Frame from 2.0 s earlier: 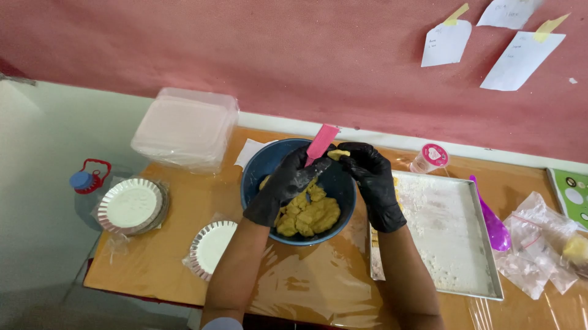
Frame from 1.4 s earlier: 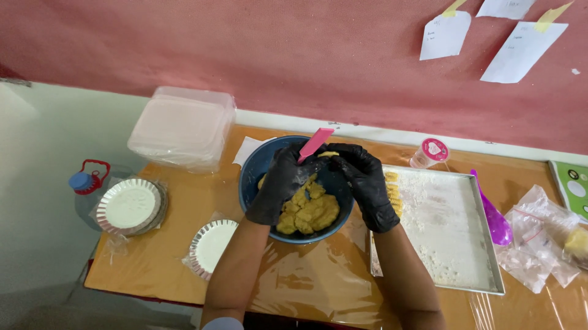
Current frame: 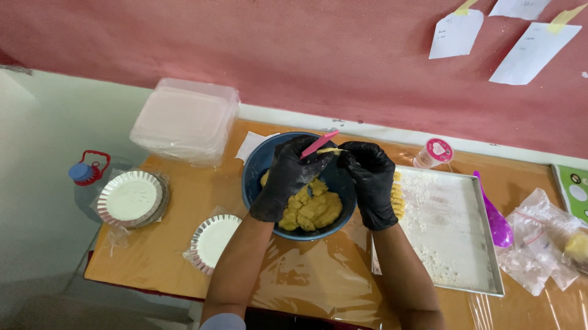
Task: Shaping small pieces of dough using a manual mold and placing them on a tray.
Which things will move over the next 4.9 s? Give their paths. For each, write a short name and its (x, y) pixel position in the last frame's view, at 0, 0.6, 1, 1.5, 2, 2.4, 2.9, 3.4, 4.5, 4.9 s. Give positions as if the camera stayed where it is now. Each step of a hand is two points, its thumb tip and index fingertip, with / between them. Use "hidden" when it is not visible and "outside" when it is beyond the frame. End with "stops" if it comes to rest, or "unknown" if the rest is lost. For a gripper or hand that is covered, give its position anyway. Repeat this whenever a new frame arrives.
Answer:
pink ridged plastic mold: (318, 145) (290, 123) (301, 130) (310, 134) (319, 147) (322, 141) (331, 154) (331, 156) (340, 157) (340, 158)
small piece of yellow dough: (330, 150) (306, 133) (316, 142) (327, 155) (331, 175) (335, 165) (333, 159) (328, 166) (333, 162) (334, 163)
left hand: (331, 157)/(324, 146) (312, 135)/(299, 120) (322, 147)/(313, 135) (333, 159)/(327, 145) (331, 173)/(330, 164) (310, 160)/(323, 161) (309, 165)/(320, 149) (316, 175)/(324, 150) (334, 162)/(337, 157) (338, 170)/(337, 155)
right hand: (340, 155)/(351, 145) (334, 167)/(337, 150) (336, 161)/(337, 142) (328, 166)/(336, 145) (323, 187)/(328, 172) (337, 169)/(340, 158) (336, 168)/(339, 152) (338, 167)/(332, 158) (328, 154)/(331, 154) (336, 156)/(337, 155)

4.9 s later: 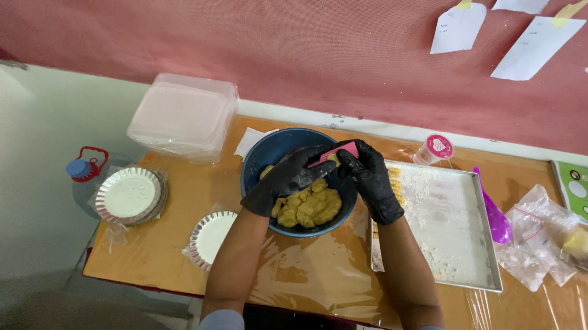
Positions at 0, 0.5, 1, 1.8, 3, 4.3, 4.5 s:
pink ridged plastic mold: (340, 153) (339, 152) (335, 143) (326, 146) stops
small piece of yellow dough: (334, 159) (329, 156) (331, 146) (329, 141) (328, 147) (325, 153) (324, 153)
left hand: (337, 165)/(336, 150) (332, 162)/(333, 154) (298, 165)/(313, 131) (330, 147)/(327, 143) stops
right hand: (335, 151)/(337, 151) (332, 152)/(332, 152) (347, 144)/(342, 134) (332, 146)/(331, 151) (317, 148)/(312, 144) (322, 150)/(315, 159) (320, 154)/(316, 163)

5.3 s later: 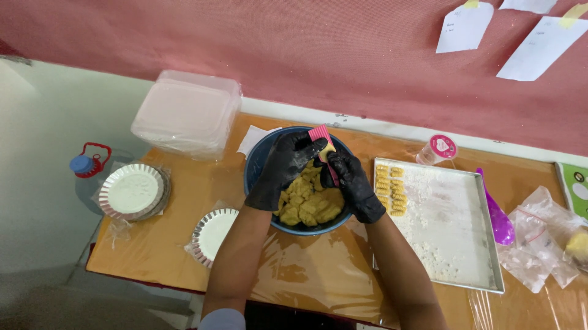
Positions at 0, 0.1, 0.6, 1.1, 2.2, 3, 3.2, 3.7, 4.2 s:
left hand: (325, 141)/(322, 142) (325, 141)/(322, 142) (335, 148)/(327, 145) (335, 148)/(326, 134) (330, 149)/(321, 125) (329, 146)/(320, 131) (327, 148)/(318, 135) (335, 149)/(326, 131) (325, 145)/(314, 136)
right hand: (324, 155)/(321, 165) (329, 154)/(316, 166) (331, 154)/(323, 151) (330, 154)/(326, 145) (327, 155)/(318, 154) (327, 154)/(319, 143) (323, 158)/(322, 154) (330, 154)/(321, 151) (324, 154)/(317, 157)

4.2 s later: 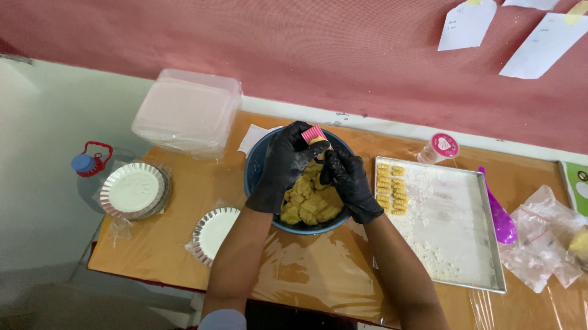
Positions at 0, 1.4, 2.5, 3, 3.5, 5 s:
left hand: (326, 144)/(315, 135) (319, 132)/(313, 125) (328, 136)/(324, 127) (338, 151)/(332, 131) (329, 145)/(325, 136) (329, 141)/(324, 125)
right hand: (325, 153)/(318, 155) (315, 157)/(328, 134) (336, 149)/(330, 140) (329, 151)/(324, 142) (324, 154)/(317, 147) (327, 151)/(324, 145)

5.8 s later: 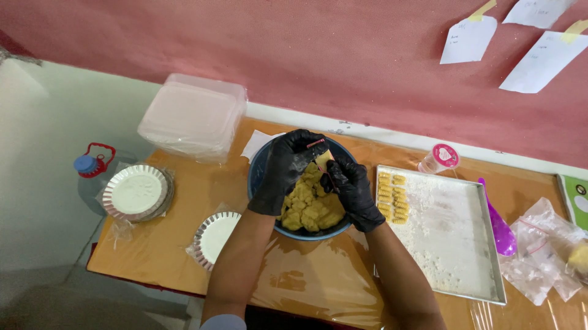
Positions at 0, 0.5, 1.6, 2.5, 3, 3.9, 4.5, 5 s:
pink ridged plastic mold: (322, 156) (325, 151) (314, 145) (313, 144) (318, 140) stops
small piece of yellow dough: (323, 159) (324, 147) (312, 142) (310, 140) (317, 138) (314, 137) (321, 136) (319, 139)
left hand: (327, 144)/(323, 136) (337, 150)/(330, 133) (322, 141)/(318, 141) (326, 145)/(323, 148) (327, 144)/(325, 144) (330, 147)/(325, 143) (325, 141)/(317, 128) (317, 138)/(309, 115)
right hand: (324, 165)/(323, 159) (333, 156)/(329, 155) (326, 164)/(321, 157) (326, 164)/(322, 152) (332, 162)/(328, 155) (330, 164)/(327, 153) (336, 159)/(331, 148) (335, 161)/(331, 149)

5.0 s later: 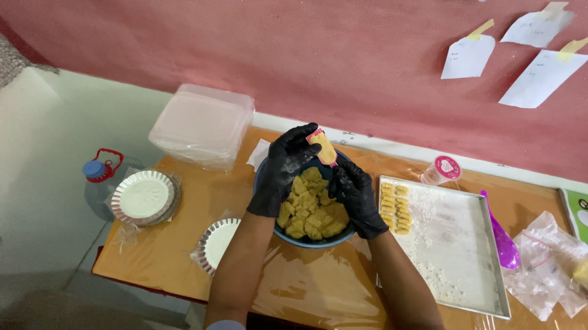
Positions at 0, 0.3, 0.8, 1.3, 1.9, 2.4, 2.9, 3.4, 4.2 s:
left hand: (322, 147)/(314, 126) (312, 142)/(308, 130) (315, 140)/(308, 133) (310, 138)/(306, 133) (315, 136)/(312, 133) (320, 144)/(316, 141) (329, 148)/(326, 146) (329, 152)/(327, 151) (335, 157)/(329, 150)

